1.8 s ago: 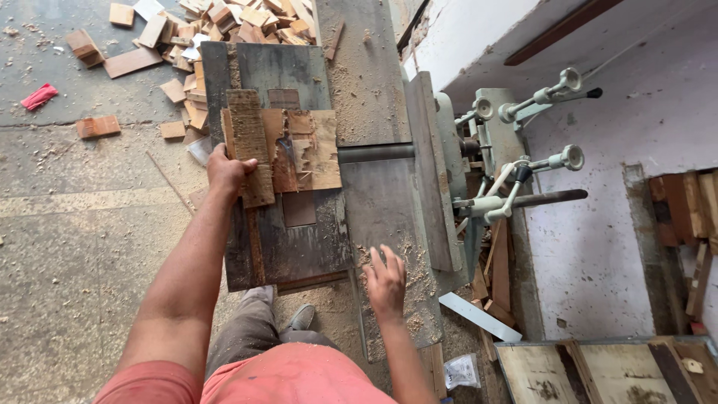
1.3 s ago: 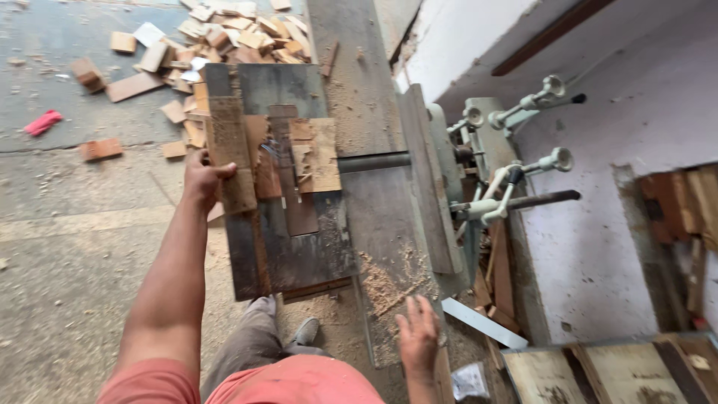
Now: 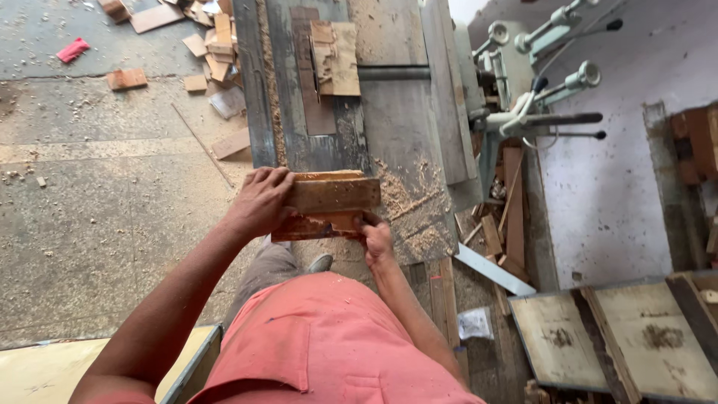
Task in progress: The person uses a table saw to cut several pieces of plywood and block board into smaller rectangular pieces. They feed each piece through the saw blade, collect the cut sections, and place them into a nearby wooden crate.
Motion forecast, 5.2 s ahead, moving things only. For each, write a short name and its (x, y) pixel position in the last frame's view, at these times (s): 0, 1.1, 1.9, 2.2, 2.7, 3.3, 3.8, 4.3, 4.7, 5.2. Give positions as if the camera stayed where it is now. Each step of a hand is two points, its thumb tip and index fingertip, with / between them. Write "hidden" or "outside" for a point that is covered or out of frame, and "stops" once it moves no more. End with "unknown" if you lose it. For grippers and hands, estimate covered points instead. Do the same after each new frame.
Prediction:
printed plywood piece with wooden batten: (325, 204) (312, 155) (309, 155) (312, 155) (311, 153) (310, 119) (307, 100) (306, 89) (304, 79) (302, 61)
pale plywood piece with torn veneer: (335, 58) (335, 58) (335, 58) (335, 58) (335, 58) (335, 58) (335, 58) (335, 58) (335, 58) (333, 16)
left hand: (294, 216)/(292, 172) (280, 155)/(284, 125) (271, 153)/(255, 139) (292, 196)/(294, 157) (291, 189)/(291, 143) (293, 157)/(292, 112) (288, 140)/(287, 95) (287, 129)/(285, 86) (286, 118)/(284, 73) (284, 101)/(282, 56)
right hand: (355, 217)/(355, 209) (349, 163)/(346, 130) (359, 157)/(359, 170) (359, 184)/(363, 151) (361, 178)/(353, 148) (360, 139)/(350, 114) (360, 119)/(351, 104) (359, 103)/(348, 93) (358, 93)/(348, 82) (355, 75)/(344, 65)

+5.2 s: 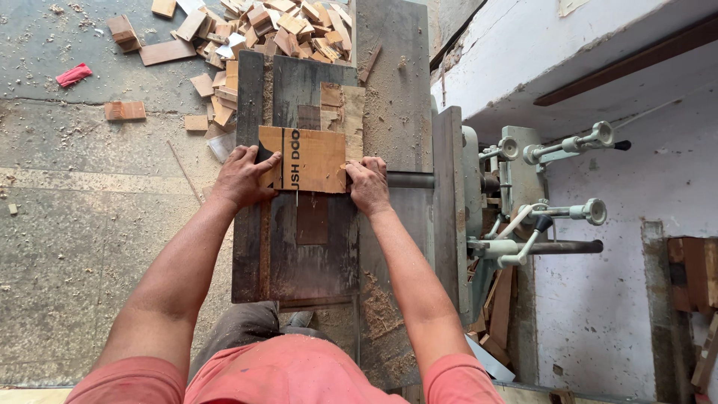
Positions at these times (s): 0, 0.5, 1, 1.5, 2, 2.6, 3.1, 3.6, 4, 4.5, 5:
printed plywood piece with wooden batten: (302, 160) (304, 138) (302, 113) (307, 80) (282, 60) (299, 288) (303, 277) (311, 260) (313, 243) (309, 219) (309, 195)
pale plywood piece with torn veneer: (342, 114) (343, 97) (344, 74) (335, 68) stops
left hand: (278, 198)/(282, 153) (278, 175)/(282, 131) (279, 150)/(282, 104) (278, 81)/(275, 78) (183, 66)/(206, 25) (238, 287)/(247, 261) (255, 262)/(237, 244) (285, 281)/(287, 234) (286, 250)/(287, 218) (278, 222)/(287, 192) (282, 199)/(287, 169)
right hand: (355, 180)/(345, 169) (356, 161)/(346, 147) (355, 137)/(344, 122) (348, 105)/(348, 59) (366, 86)/(363, 60) (368, 273)/(363, 257) (357, 264)/(354, 259) (347, 260)/(351, 225) (347, 251)/(345, 217) (345, 227)/(343, 191) (344, 203)/(342, 168)

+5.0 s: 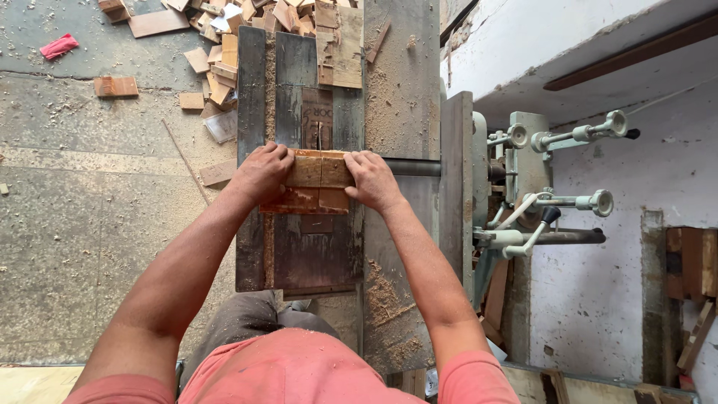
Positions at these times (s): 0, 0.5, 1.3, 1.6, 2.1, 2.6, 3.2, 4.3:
printed plywood piece with wooden batten: (312, 180) (311, 160) (283, 110) (240, 177) (310, 271) (319, 258) (325, 266) (304, 288)
small plywood offcut with batten stub: hidden hidden (395, 119) (389, 88) (205, 82) (132, 80) stops
left hand: (285, 183)/(290, 153) (278, 166)/(290, 132) (266, 126)/(249, 82) (237, 196)/(217, 140) (304, 283)/(307, 244) (241, 255)/(242, 237) (301, 272)/(306, 235) (273, 264)/(279, 237)
right hand: (349, 189)/(347, 152) (351, 169)/(348, 134) (405, 136)/(430, 95) (402, 103)/(430, 45) (333, 280)/(333, 240) (348, 271)/(351, 238) (350, 274)/(350, 244) (328, 299)/(329, 266)

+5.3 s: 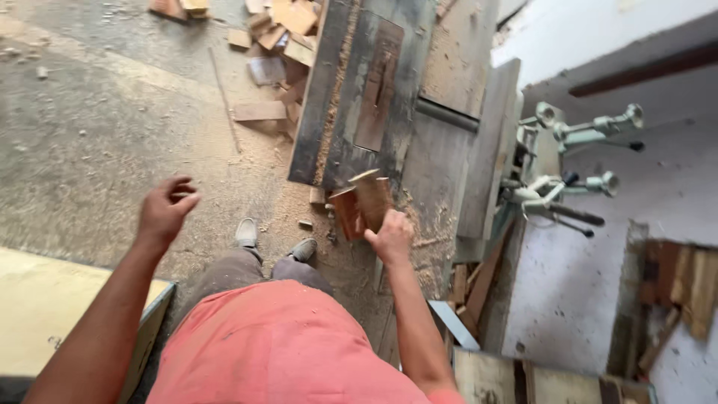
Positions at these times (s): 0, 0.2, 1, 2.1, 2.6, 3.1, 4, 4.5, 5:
printed plywood piece with wooden batten: (363, 204) (356, 207) (358, 167) (366, 139) (366, 121) (371, 103) (395, 26) (363, 148) (352, 173)
left hand: (198, 195)/(191, 178) (189, 195)/(185, 180) (340, 164)/(351, 127) (338, 145)/(350, 110) (341, 125)/(354, 90) (345, 104)/(357, 70) (379, 21)/outside (344, 112)/(332, 142) (323, 158)/(305, 161)
right hand: (363, 223)/(387, 208) (367, 231)/(387, 204) (376, 182)/(386, 152) (384, 154)/(392, 124) (386, 136)/(394, 107) (389, 118)/(397, 88) (409, 45)/(415, 13) (391, 141)/(375, 150) (387, 187)/(383, 193)

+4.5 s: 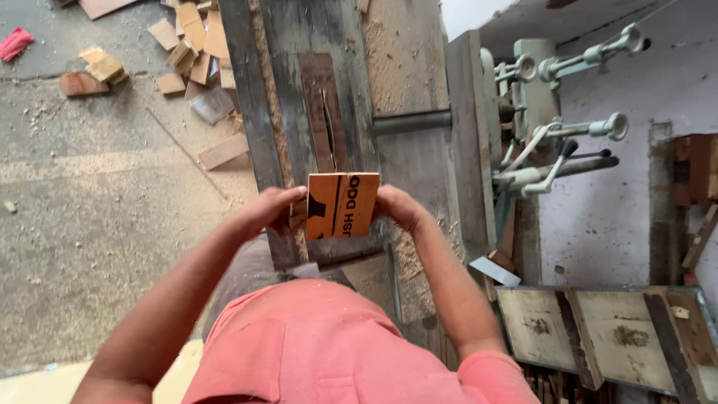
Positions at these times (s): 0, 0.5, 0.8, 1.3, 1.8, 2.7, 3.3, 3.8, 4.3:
printed plywood piece with wooden batten: (340, 205) (339, 217) (343, 219) (339, 216) (361, 254) (377, 342) (376, 275) (345, 257) (375, 299)
left hand: (305, 186)/(306, 216) (304, 231)/(289, 238) (327, 208)/(303, 188) (328, 214)/(318, 210) (344, 265)/(343, 265) (337, 363)/(361, 329) (309, 275)/(300, 249) (224, 332)/(224, 325) (186, 342)/(185, 331)
right hand: (366, 183)/(354, 194) (379, 218)/(378, 222) (365, 230)/(367, 231) (361, 227)/(366, 225) (361, 255)/(366, 222) (400, 358)/(382, 328) (386, 292)/(386, 274) (348, 271)/(351, 258) (361, 309)/(360, 297)

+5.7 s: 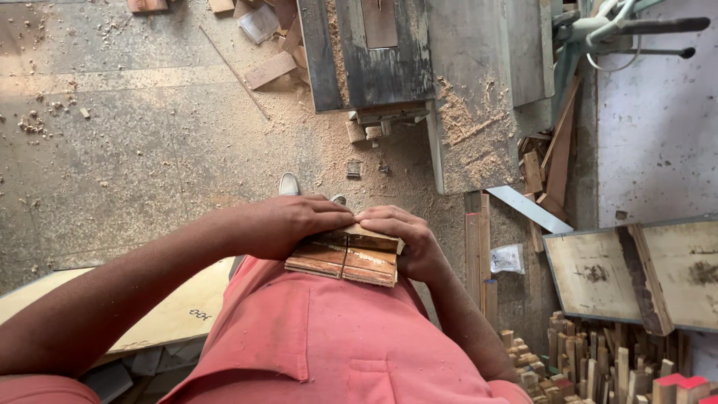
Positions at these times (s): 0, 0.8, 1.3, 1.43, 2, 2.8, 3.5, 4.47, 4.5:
printed plywood piece with wooden batten: (346, 254) (393, 127) outside hidden hidden hidden hidden hidden hidden
long printed plywood board: hidden hidden hidden hidden (87, 339) (87, 339) (91, 332) (52, 319) (69, 313)
left hand: (313, 246)/(355, 219) (308, 124)/(308, 103) (156, 46)/(135, 17) (178, 99)/(161, 77) (308, 279)/(299, 271) (199, 401)/outside (200, 401)/outside outside outside
right hand: (366, 256)/(362, 224) (416, 144)/(417, 125) outside outside (276, 176)/(251, 168) (116, 378)/(98, 367) outside outside outside

